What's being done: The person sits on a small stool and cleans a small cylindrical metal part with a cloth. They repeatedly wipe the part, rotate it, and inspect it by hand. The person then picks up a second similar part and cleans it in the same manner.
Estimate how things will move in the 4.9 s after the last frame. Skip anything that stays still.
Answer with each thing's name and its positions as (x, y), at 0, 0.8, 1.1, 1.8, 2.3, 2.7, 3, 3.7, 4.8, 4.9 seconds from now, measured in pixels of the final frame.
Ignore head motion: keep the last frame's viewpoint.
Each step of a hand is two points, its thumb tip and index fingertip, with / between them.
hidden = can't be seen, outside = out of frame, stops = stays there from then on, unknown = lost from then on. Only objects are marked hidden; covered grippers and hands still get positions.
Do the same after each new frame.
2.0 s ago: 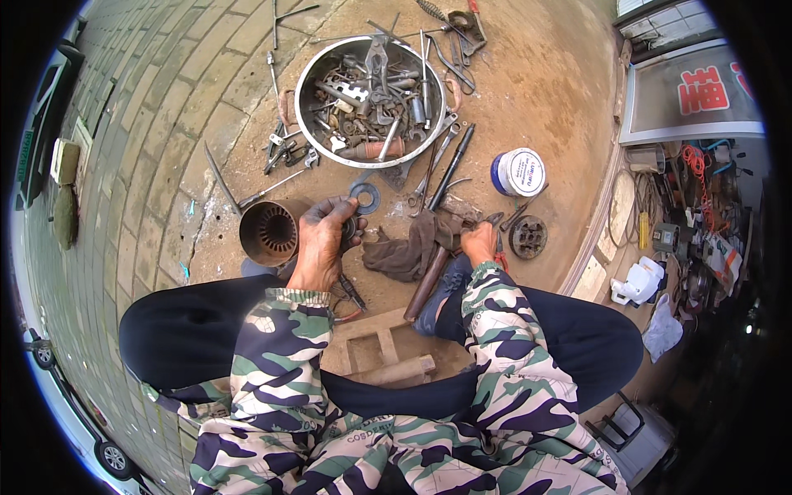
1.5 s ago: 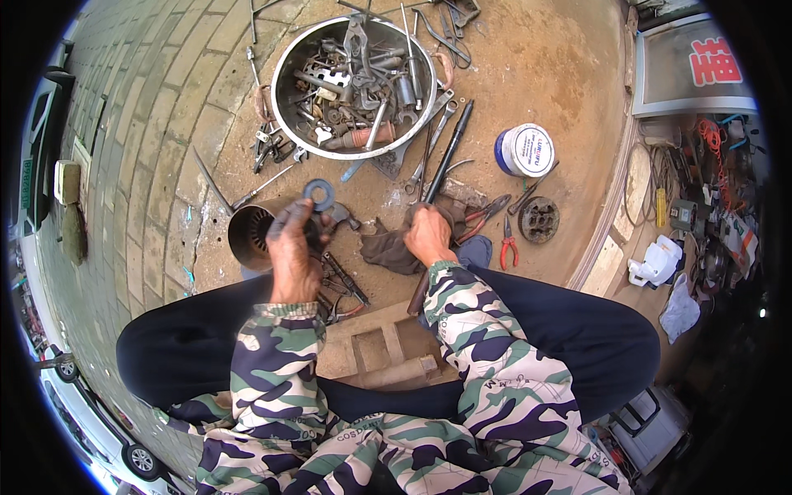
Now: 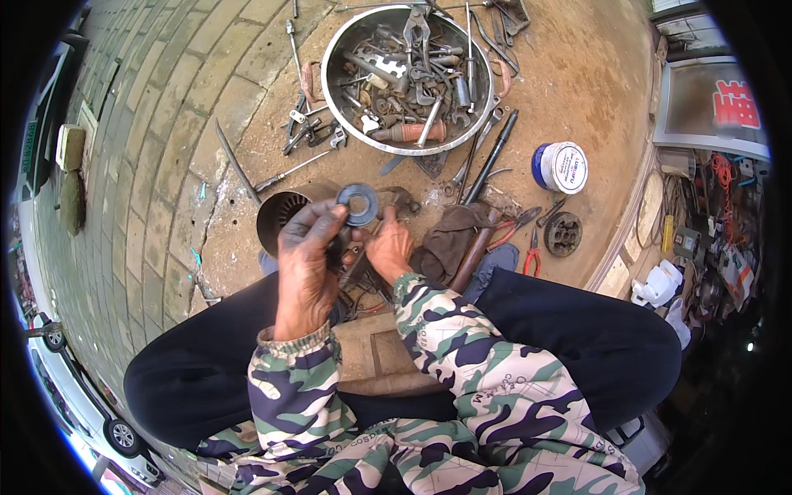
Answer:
dark blue ring seal: (356, 204) (485, 218) (498, 212) (499, 211) stops
claw hammer with wooden handle: (391, 208) (621, 205) (562, 218) (558, 220) (541, 200) (540, 205) (536, 205) (539, 202) (555, 221) (554, 223)
left hand: (337, 208)/(340, 206) (475, 219)/(469, 218) (487, 215)/(484, 217) (486, 213)/(481, 216) (486, 216)/(478, 220) (489, 215)/(481, 219) (490, 215)/(482, 219) (491, 215)/(482, 220) (493, 217)/(482, 219) (482, 217)/(473, 214)
right hand: (363, 233)/(383, 216) (586, 230)/(587, 231) (534, 258)/(539, 252) (525, 257)/(542, 257) (510, 240)/(519, 230) (510, 241)/(519, 235) (506, 242)/(512, 240) (516, 239)/(522, 235) (532, 264)/(545, 260) (531, 265)/(542, 261)

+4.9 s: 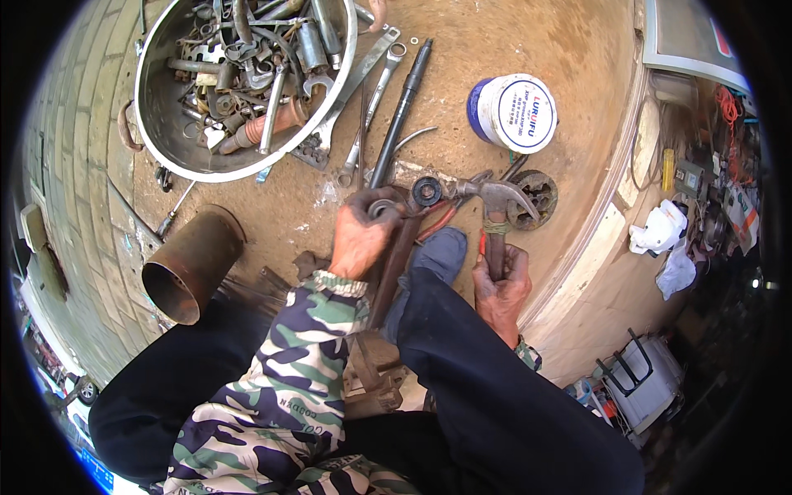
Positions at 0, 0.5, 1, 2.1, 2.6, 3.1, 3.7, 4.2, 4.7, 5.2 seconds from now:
claw hammer with wooden handle: (495, 220) (494, 222) (500, 224) (517, 236) (516, 237) (514, 237) (513, 238) (508, 237) stops
brown cloth rag: (345, 241) (345, 241) (345, 241) (374, 280) hidden hidden (358, 286) stops
small cylindrical metal bearing: (380, 210) (309, 204) (303, 204) stops
left hand: (400, 207)/(393, 200) (314, 211)/(306, 193) (305, 204)/(291, 192) (354, 278)/(348, 260) (405, 256)/(400, 245) (389, 272)/(375, 266) (359, 233)/(349, 228) (307, 191)/(300, 186) (331, 160)/(311, 133) (315, 140)/(296, 130)

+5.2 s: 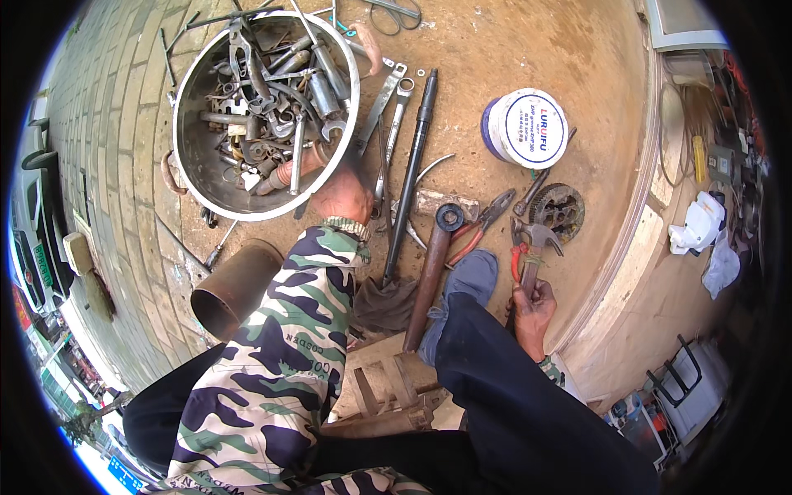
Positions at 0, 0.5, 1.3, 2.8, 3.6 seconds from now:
claw hammer with wooden handle: (533, 255) (532, 256) (533, 255) (514, 235) (478, 223)
flat silver spanner with wide head: (372, 121) (371, 142) (418, 276) (444, 275) (443, 277)
left hand: (349, 175)/(331, 166) (367, 184)/(343, 169) (412, 322)/(398, 304) (437, 319)/(428, 296) (441, 315)/(427, 293)
right hand: (517, 285)/(522, 283) (516, 287)/(521, 284) (514, 285)/(521, 282) (511, 271)/(525, 251) (497, 257)/(500, 225)

